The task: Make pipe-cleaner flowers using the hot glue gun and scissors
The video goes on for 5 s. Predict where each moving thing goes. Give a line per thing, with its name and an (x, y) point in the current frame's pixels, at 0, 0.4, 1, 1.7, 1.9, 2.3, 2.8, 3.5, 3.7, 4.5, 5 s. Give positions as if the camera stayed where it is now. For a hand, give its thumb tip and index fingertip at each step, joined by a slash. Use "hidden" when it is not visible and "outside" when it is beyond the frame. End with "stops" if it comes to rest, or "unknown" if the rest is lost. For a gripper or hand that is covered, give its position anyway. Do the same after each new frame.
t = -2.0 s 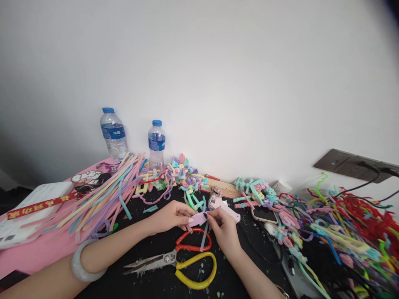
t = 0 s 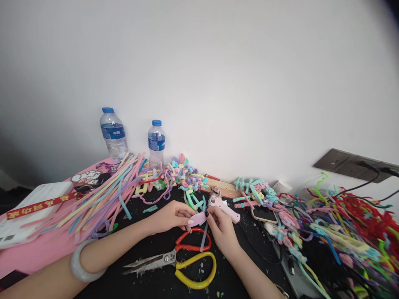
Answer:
pink pipe-cleaner petal piece: (198, 219) (198, 220) (197, 221) (197, 222) (196, 222) (196, 220) (193, 203) (191, 200) (192, 203) (181, 191) (174, 206)
left hand: (194, 223)/(200, 220) (193, 224)/(200, 220) (196, 222)/(200, 220) (196, 221)/(195, 227) (196, 222)/(195, 228) (196, 220)/(196, 225) (191, 204)/(191, 208) (183, 201)/(192, 197) (185, 204)/(195, 200) (176, 187)/(181, 186) (184, 197)/(184, 192)
right hand: (208, 214)/(206, 219) (209, 212)/(211, 224) (207, 217)/(209, 230) (204, 219)/(209, 234) (203, 221)/(209, 233) (204, 220)/(209, 233) (212, 213)/(213, 223) (214, 211)/(219, 224) (215, 210)/(215, 214) (213, 212)/(213, 222) (212, 211)/(213, 223)

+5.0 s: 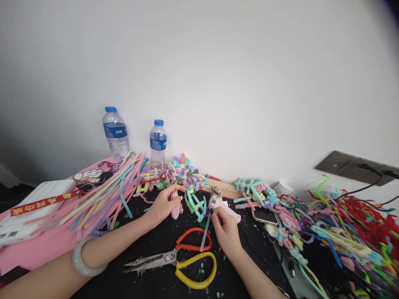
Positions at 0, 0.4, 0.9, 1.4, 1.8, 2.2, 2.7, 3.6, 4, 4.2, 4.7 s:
pink pipe-cleaner petal piece: (175, 205) (177, 204) (178, 205) (178, 210) (184, 208) (178, 217) stops
left hand: (184, 196)/(185, 192) (185, 196)/(187, 198) (186, 196)/(186, 202) (188, 200)/(189, 203) (183, 199)/(189, 198) (185, 200)/(189, 202) (190, 206)/(194, 202) stops
right hand: (213, 212)/(214, 223) (212, 212)/(214, 223) (212, 212)/(214, 223) (207, 221)/(202, 214) (205, 223)/(196, 218) (204, 225)/(195, 218) (205, 226)/(195, 218) (218, 214)/(217, 199) (223, 214)/(221, 199) (224, 213)/(222, 199) (226, 211)/(225, 200)

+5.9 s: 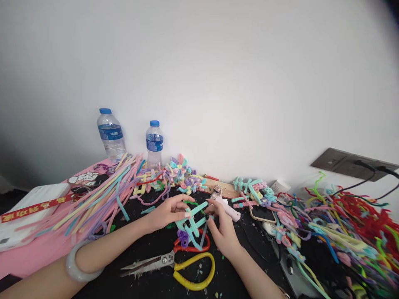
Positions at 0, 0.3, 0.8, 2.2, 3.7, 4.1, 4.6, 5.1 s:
mint pipe-cleaner lattice with flowers: (191, 223) (194, 225) (196, 219) (195, 211) (193, 214) (194, 213) (194, 213) (197, 215)
left hand: (191, 213)/(196, 203) (191, 213)/(195, 203) (189, 207)/(192, 198) (185, 197)/(184, 196) (187, 199)/(185, 201) (186, 199)/(185, 199) (188, 201)/(185, 202) (189, 203)/(188, 202)
right hand: (210, 217)/(207, 202) (212, 215)/(207, 205) (216, 211)/(212, 207) (217, 210)/(212, 208) (214, 214)/(209, 208) (217, 210)/(210, 208) (216, 211)/(210, 208) (224, 214)/(210, 212)

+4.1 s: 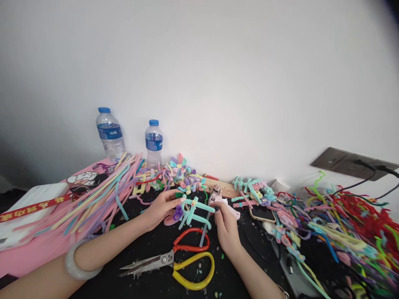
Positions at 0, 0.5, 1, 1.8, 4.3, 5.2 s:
left hand: (186, 198)/(185, 198) (187, 200)/(185, 201) (189, 202)/(187, 202) (192, 216)/(193, 202) (187, 199)/(186, 193) (186, 200)/(187, 191)
right hand: (216, 209)/(210, 207) (215, 211)/(209, 208) (223, 214)/(210, 211) (215, 209)/(212, 217) (209, 215)/(207, 226) (209, 210)/(207, 221)

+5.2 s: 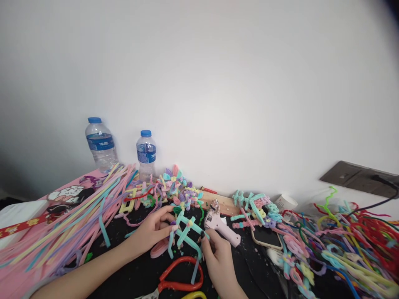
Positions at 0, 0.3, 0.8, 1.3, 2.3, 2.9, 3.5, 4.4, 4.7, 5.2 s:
pink pipe-cleaner petal piece: (160, 248) (160, 248) (160, 248) (160, 248) (160, 248) (160, 248) (163, 248) (167, 238) (167, 243) (168, 248)
mint pipe-cleaner lattice with flowers: (185, 232) (185, 231) (184, 245) (188, 244) (196, 228) (200, 227) (199, 230) (239, 202) (237, 205) (237, 205)
left hand: (177, 224)/(179, 211) (177, 225)/(179, 211) (179, 233)/(183, 228) (187, 233)/(187, 227) (181, 229)/(184, 219) (170, 214)/(166, 221) (169, 236)/(160, 239) (173, 233)/(164, 240) (176, 240)/(169, 243) (177, 241)/(167, 252)
right hand: (203, 236)/(201, 249) (202, 237)/(200, 251) (199, 240)/(197, 248) (199, 241)/(201, 258) (203, 235)/(201, 248) (207, 232)/(210, 249) (205, 234)/(207, 250) (237, 212)/(230, 221) (221, 223)/(211, 223) (199, 240)/(200, 258)

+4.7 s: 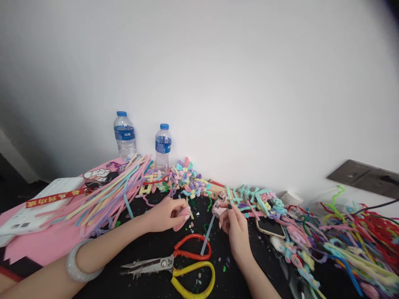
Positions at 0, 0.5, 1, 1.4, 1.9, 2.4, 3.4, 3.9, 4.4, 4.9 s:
pink pipe-cleaner petal piece: (182, 218) (183, 222) (177, 222) (175, 216) (184, 212) (183, 213) (184, 210) (185, 209) (187, 209) (188, 213)
short green pipe-cleaner piece: (209, 203) (209, 203) (209, 203) (209, 203) (209, 203) (209, 203) (208, 201) (202, 205) (193, 211) (190, 214)
left hand: (189, 216)/(183, 219) (191, 217)/(182, 225) (186, 212)/(172, 219) (182, 206)/(170, 215) (189, 201)/(183, 212) (190, 203)/(186, 209) (192, 209)/(189, 207) (193, 212)/(190, 208) (191, 216)/(191, 209) (190, 220)/(193, 213)
right hand: (229, 206)/(220, 207) (208, 221)/(209, 236) (210, 222)/(213, 235) (210, 221)/(213, 235) (212, 221)/(212, 234) (211, 220)/(212, 234) (215, 193)/(212, 194) (213, 195)/(210, 195) (202, 218)/(197, 215) (200, 219)/(195, 219)

